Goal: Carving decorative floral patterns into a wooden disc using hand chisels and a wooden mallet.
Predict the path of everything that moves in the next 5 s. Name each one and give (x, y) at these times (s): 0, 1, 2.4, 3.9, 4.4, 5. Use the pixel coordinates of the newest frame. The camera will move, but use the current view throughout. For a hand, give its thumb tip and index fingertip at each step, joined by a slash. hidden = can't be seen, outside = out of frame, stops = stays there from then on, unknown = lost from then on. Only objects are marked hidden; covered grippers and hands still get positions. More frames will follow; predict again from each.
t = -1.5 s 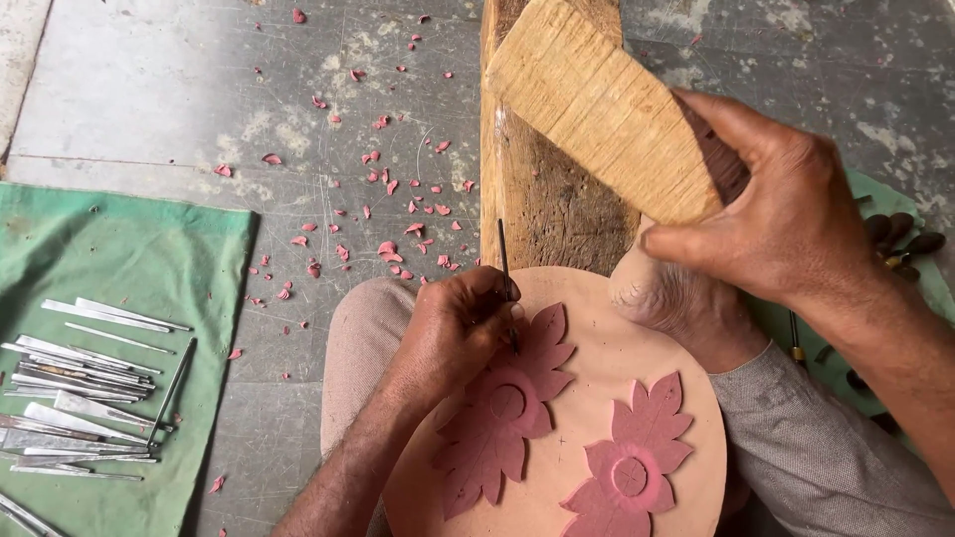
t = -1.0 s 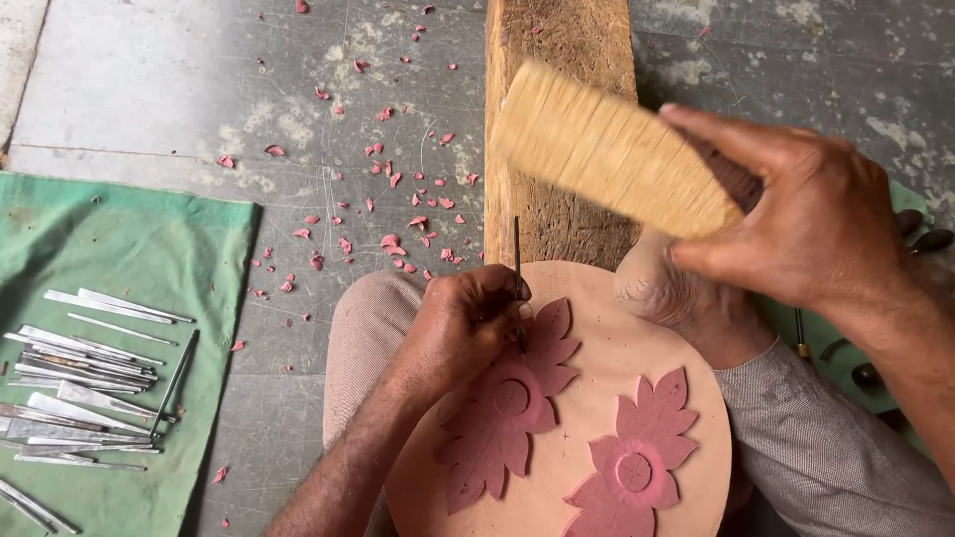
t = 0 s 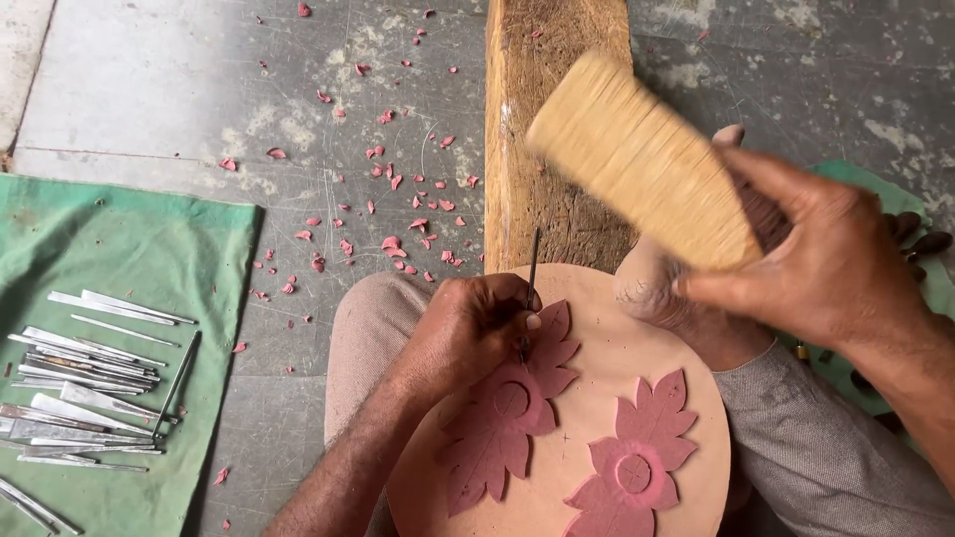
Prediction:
wooden block mallet: (654, 164) (681, 231) (696, 155) (664, 169) (644, 200) (657, 213)
thin metal chisel: (531, 291) (543, 310) (532, 255) (542, 263) (545, 276) (548, 279)
left hand: (534, 321)/(531, 323) (539, 336)/(534, 332) (540, 279)/(529, 273) (543, 288)/(542, 289) (541, 294)/(542, 293) (540, 302)/(546, 294)
right hand: (685, 289)/(700, 161) (707, 330)/(732, 197) (726, 271)/(760, 125) (708, 260)/(727, 126) (709, 277)/(722, 146) (704, 293)/(720, 170)

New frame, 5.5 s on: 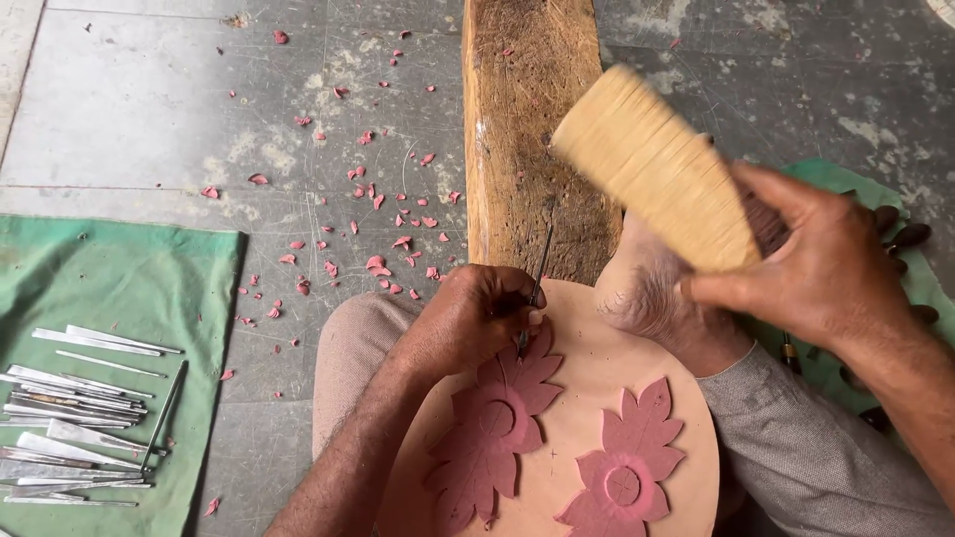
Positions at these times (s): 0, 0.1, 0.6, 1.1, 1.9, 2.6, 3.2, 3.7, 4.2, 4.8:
wooden block mallet: (664, 173) (643, 225) (653, 210) (705, 225) (823, 425) (730, 388) (656, 362) (658, 250) (617, 264) (615, 248)
thin metal chisel: (536, 289) (535, 295) (534, 300) (521, 335) (426, 256) (316, 358) (475, 311) (491, 316) (484, 319) (477, 319)
wooden disc with pink floral carvings: (551, 439) (551, 439) (551, 439) (551, 439) (569, 424) (520, 407) (497, 428) stops
left hand: (532, 319)/(534, 311) (532, 320)/(535, 313) (532, 327)/(533, 320) (512, 345)/(525, 334) (472, 293)/(440, 301) (349, 372)/(326, 400) (463, 326)/(466, 321) (483, 347)/(478, 334) (477, 355)/(474, 335) (470, 353)/(466, 336)
right hand: (693, 293)/(714, 172) (697, 304)/(707, 177) (688, 312)/(715, 191) (715, 343)/(753, 225) outside/(821, 431) (733, 502)/(758, 403) (663, 467)/(677, 362) (645, 358)/(680, 247) (634, 359)/(671, 245) (633, 349)/(663, 236)

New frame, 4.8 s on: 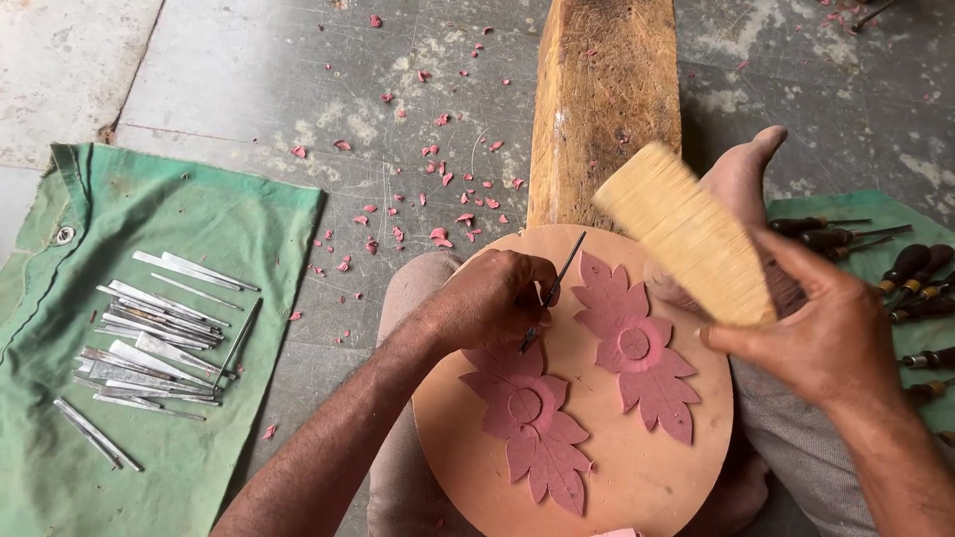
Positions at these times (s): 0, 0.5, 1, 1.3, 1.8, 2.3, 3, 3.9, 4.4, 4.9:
wooden block mallet: (694, 239) (668, 254) (702, 209) (685, 201) (683, 193) (653, 252) (662, 188) (646, 224) (654, 237) (657, 214)
thin metal chisel: (554, 291) (550, 293) (547, 292) (542, 291) (538, 294) (531, 305) (527, 312) (518, 334) (518, 267) (522, 272)
left hand: (543, 321)/(541, 305) (539, 320)/(539, 305) (536, 326)/(534, 313) (531, 325)/(529, 314) (526, 332)/(529, 319) (516, 337)/(524, 325) (522, 346)/(519, 337) (504, 357)/(511, 349) (503, 298)/(509, 282) (505, 303)/(512, 287)
right hand: (702, 334)/(743, 233) (703, 331)/(739, 225) (696, 321)/(730, 219) (694, 317)/(724, 211) (693, 311)/(724, 201) (689, 325)/(711, 210) (682, 315)/(704, 197) (676, 331)/(694, 207) (679, 329)/(711, 220) (677, 308)/(713, 199)

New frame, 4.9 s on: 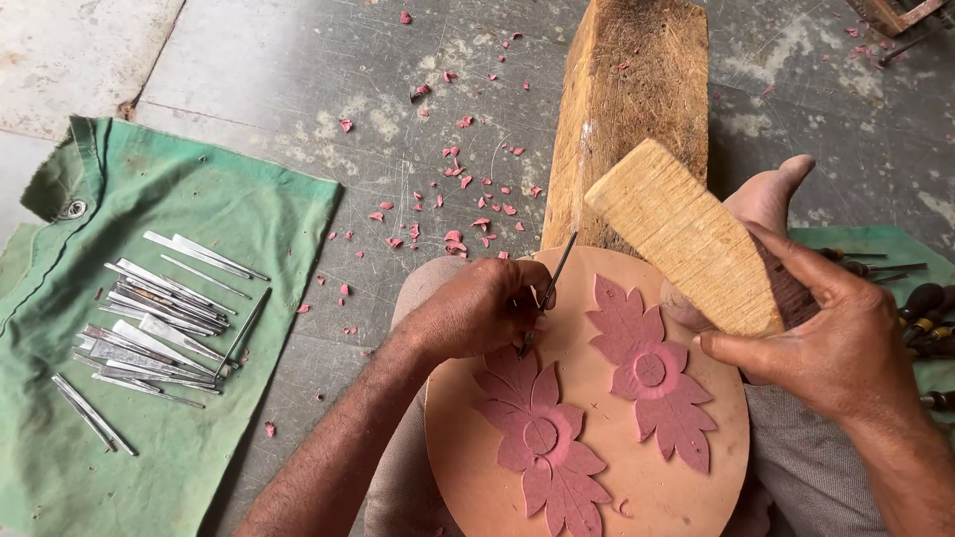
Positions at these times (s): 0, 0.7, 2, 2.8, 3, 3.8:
wooden block mallet: (692, 242) (695, 198) (660, 185) (648, 183) (625, 235) (616, 175)
thin metal chisel: (548, 289) (545, 290) (529, 302) (525, 308) (524, 314) (518, 316)
left hand: (529, 320)/(537, 304) (532, 320)/(534, 309) (528, 337)/(522, 323) (526, 337)/(523, 329) (525, 340)/(522, 331) (515, 343)/(518, 336)
right hand: (707, 340)/(752, 232) (689, 312)/(731, 208) (680, 297)/(695, 183) (682, 298)/(688, 179) (679, 297)/(672, 183) (660, 289)/(653, 176)

